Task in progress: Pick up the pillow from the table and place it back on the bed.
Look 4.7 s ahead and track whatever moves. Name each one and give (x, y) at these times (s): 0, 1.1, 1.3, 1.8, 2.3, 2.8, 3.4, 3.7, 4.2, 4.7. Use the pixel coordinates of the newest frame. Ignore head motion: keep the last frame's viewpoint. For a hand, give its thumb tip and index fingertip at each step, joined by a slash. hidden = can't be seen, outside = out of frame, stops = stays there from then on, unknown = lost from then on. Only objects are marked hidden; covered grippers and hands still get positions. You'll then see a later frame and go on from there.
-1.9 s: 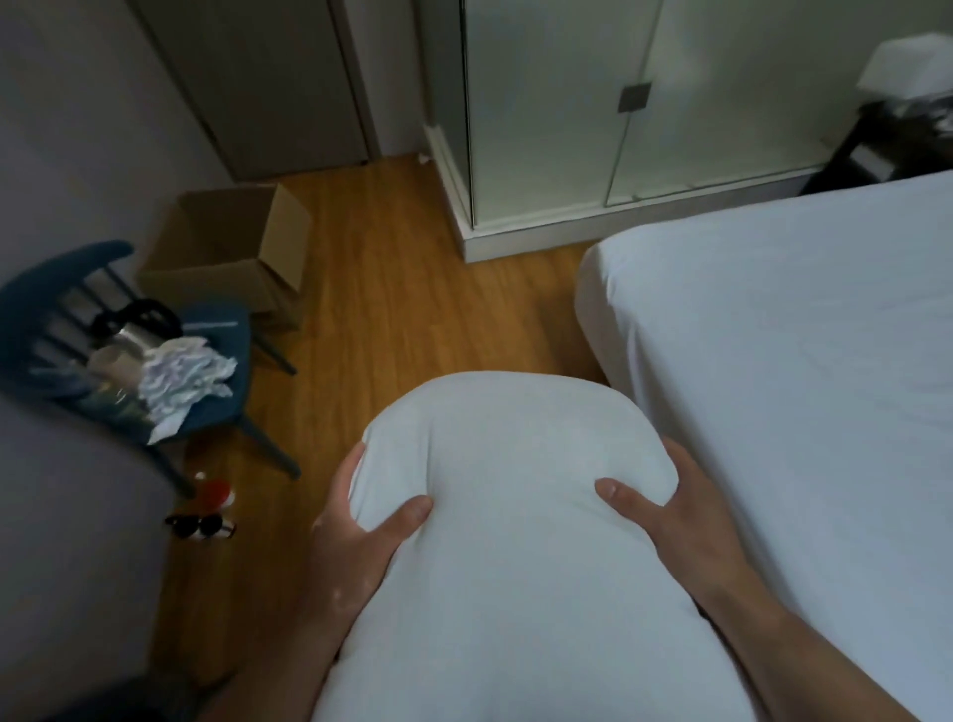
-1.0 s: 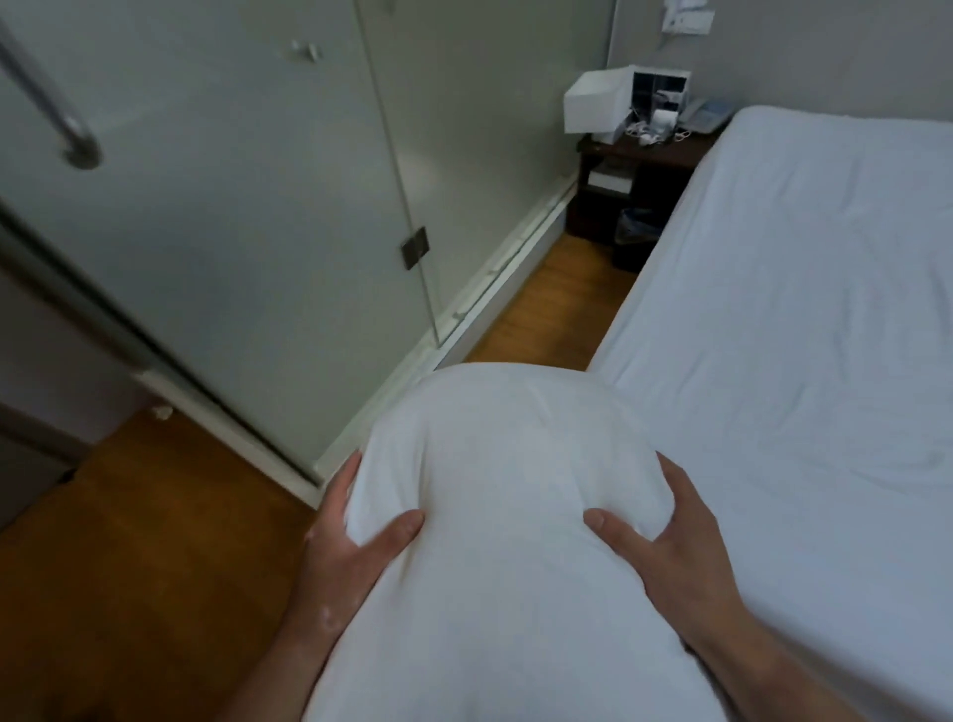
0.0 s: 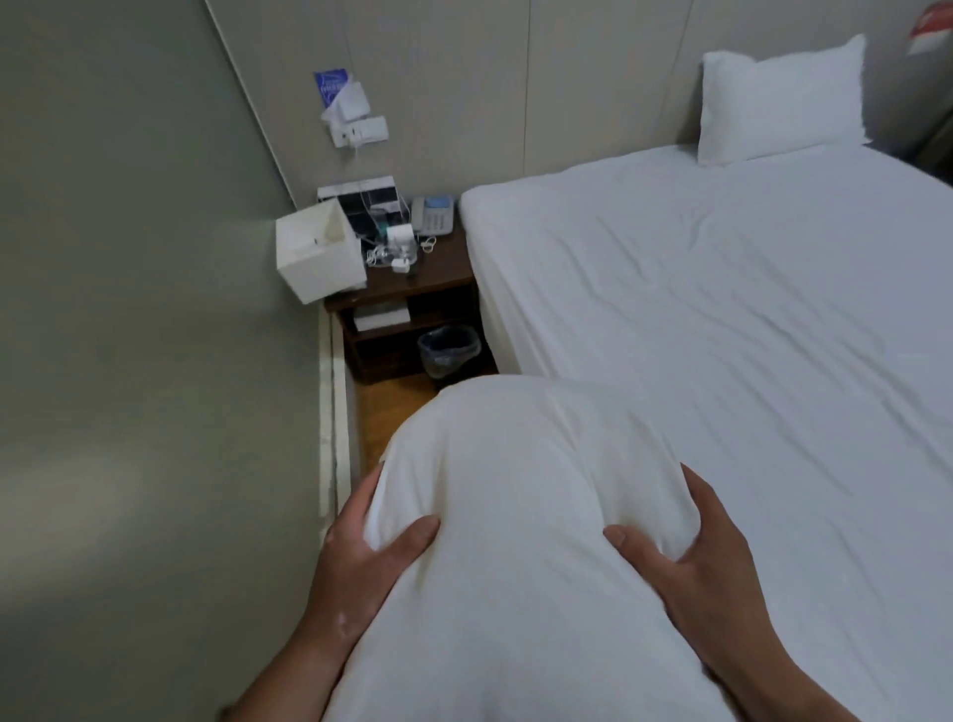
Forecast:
white pillow: (529, 558) (529, 117) (553, 79) (569, 120) (552, 150) (559, 146) (545, 123) (546, 125) (550, 122) hidden
left hand: (430, 521)/(392, 453) (516, 119)/(514, 106) (546, 65)/(546, 53) (560, 112)/(570, 96) (529, 159)/(507, 161) (534, 156)/(508, 163) (516, 140)/(500, 124) (515, 146)/(500, 126) (526, 167)/(516, 157) (566, 305)/(562, 313)
right hand: (614, 539)/(659, 464) (567, 152)/(609, 132) (585, 110)/(627, 100) (578, 141)/(606, 143) (595, 160)/(614, 155) (598, 158)/(608, 157) (602, 138)/(617, 140) (589, 145)/(614, 141) (594, 190)/(612, 196) (537, 378)/(546, 402)

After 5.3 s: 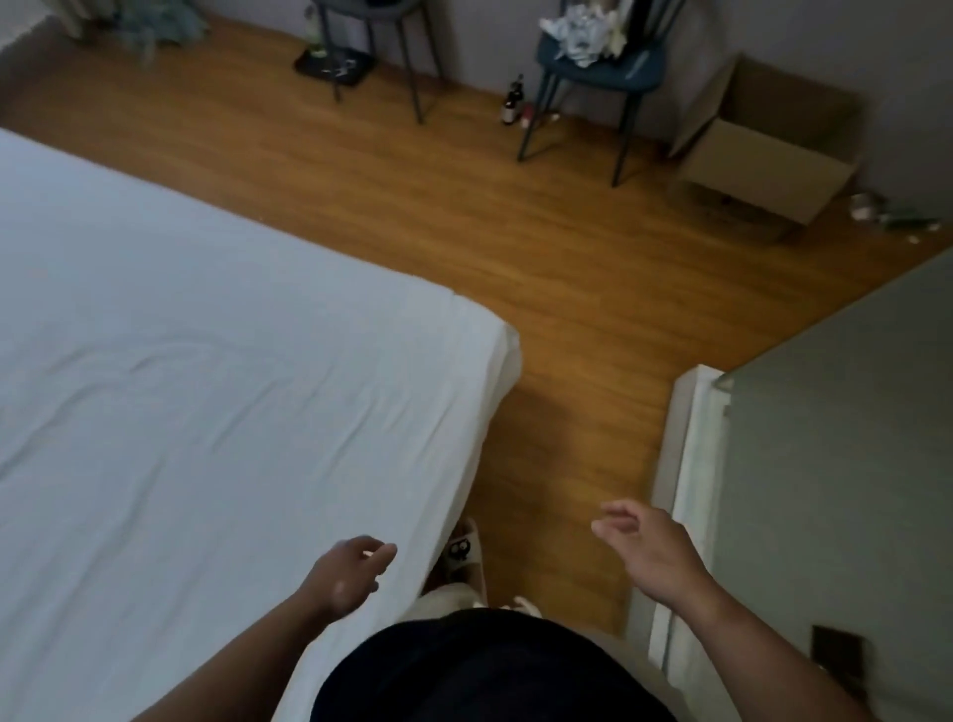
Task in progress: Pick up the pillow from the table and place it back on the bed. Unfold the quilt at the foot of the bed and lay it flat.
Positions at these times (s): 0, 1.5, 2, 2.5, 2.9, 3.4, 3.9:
left hand: (393, 547)/(389, 559) outside/(284, 19) outside/(131, 0) outside outside outside outside
right hand: (592, 521)/(594, 509) outside outside outside outside outside outside

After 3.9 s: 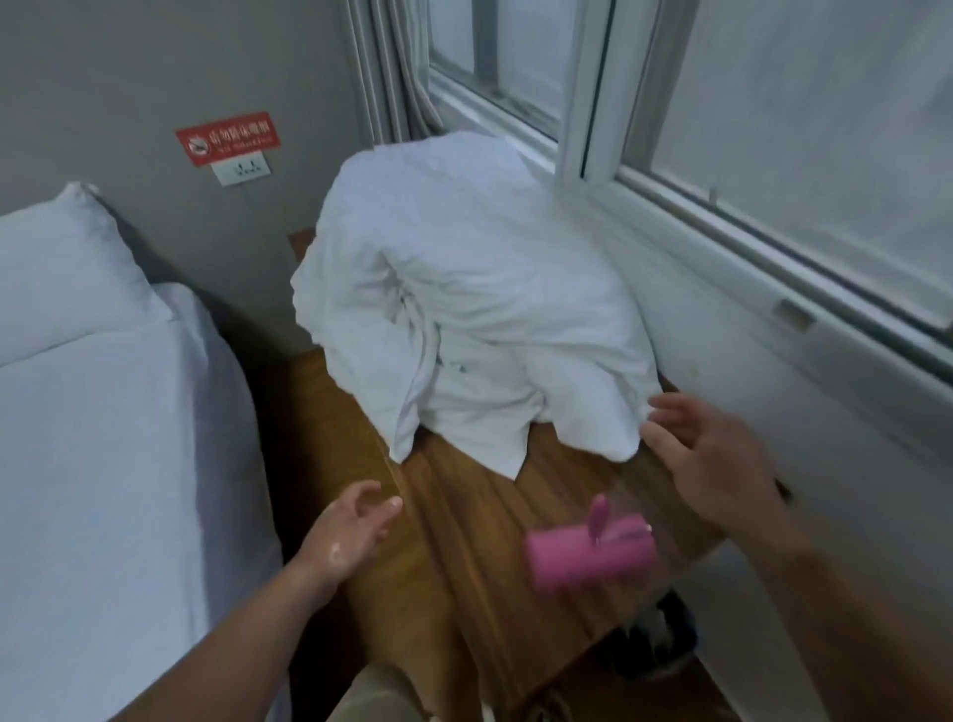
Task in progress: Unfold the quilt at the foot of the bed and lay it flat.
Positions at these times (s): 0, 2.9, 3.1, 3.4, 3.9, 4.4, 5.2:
white quilt: (469, 290) hidden outside outside outside outside outside

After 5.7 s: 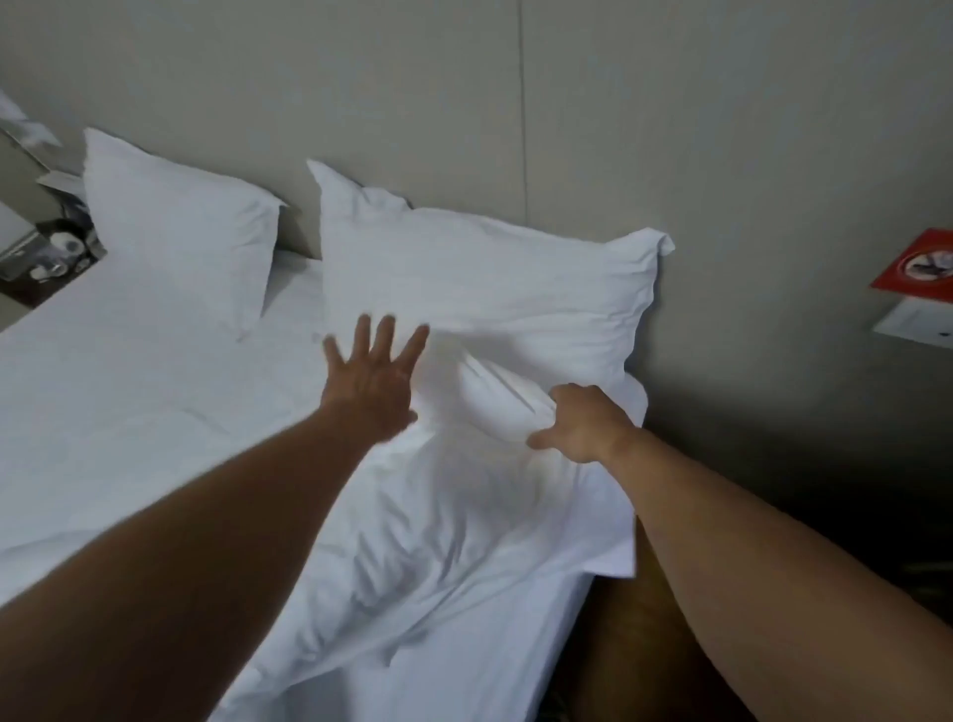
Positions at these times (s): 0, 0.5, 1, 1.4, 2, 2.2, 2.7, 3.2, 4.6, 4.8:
white quilt: (402, 551) (205, 628) outside outside outside outside outside outside outside outside
left hand: (425, 413)/(419, 326) outside/(106, 698) outside outside outside outside outside unknown
right hand: (524, 441)/(555, 420) outside/(263, 642) (198, 672)/(169, 558) outside outside/(15, 684) outside outside outside unknown

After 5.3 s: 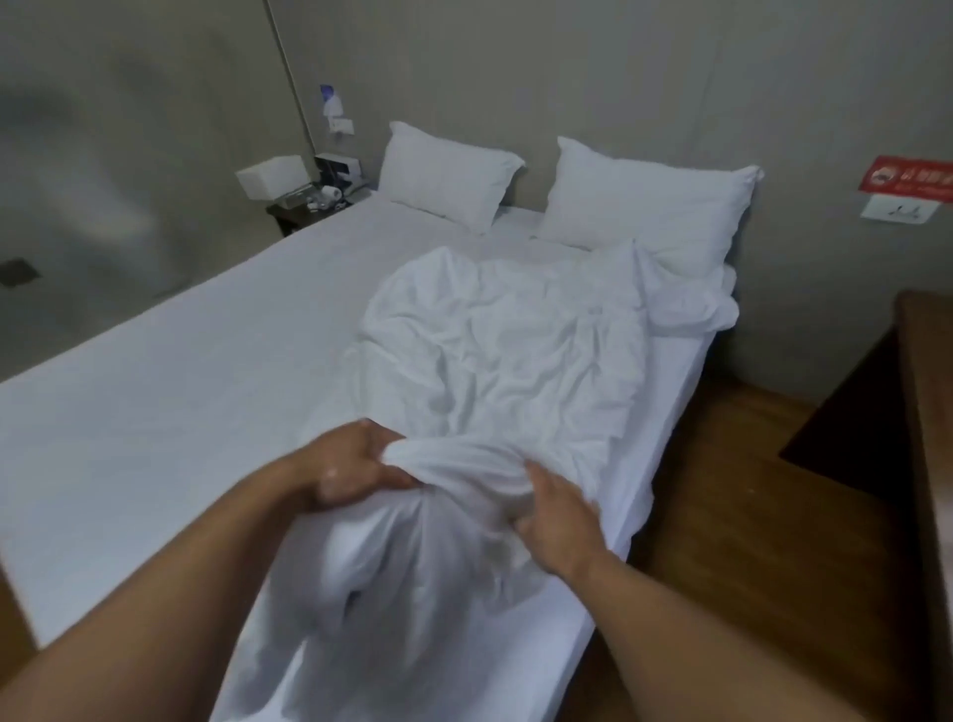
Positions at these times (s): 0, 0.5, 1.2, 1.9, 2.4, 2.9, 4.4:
white quilt: (469, 432) (464, 465) (345, 551) (362, 582) (399, 507) (382, 497) (63, 462)
left hand: (421, 487)/(418, 480) (342, 542)/(328, 538) outside/(186, 717) outside/(183, 686) (278, 540)/(311, 500) (285, 497)/(296, 499) (44, 419)/(85, 395)
right hand: (504, 519)/(529, 457) (465, 604)/(468, 591) outside outside (228, 653)/(283, 605) (306, 600)/(336, 594) outside

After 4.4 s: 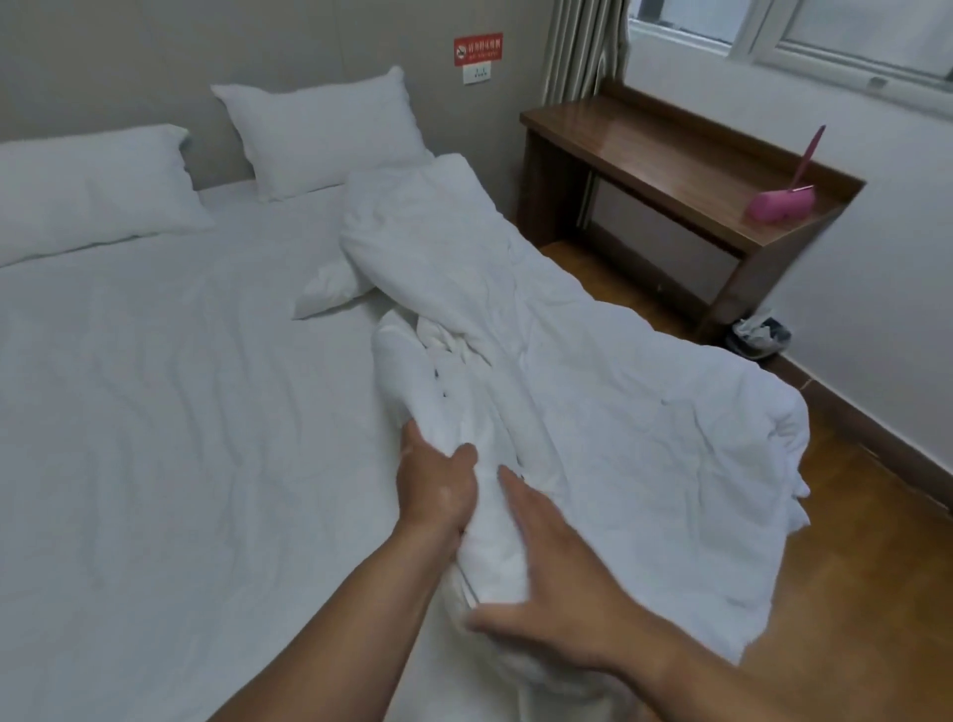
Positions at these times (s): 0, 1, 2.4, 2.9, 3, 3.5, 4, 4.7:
white quilt: (566, 395) (513, 501) (238, 577) outside outside outside outside outside
left hand: (467, 445)/(436, 419) (382, 563)/(404, 609) outside outside outside outside outside outside
right hand: (472, 608)/(495, 465) outside outside unknown

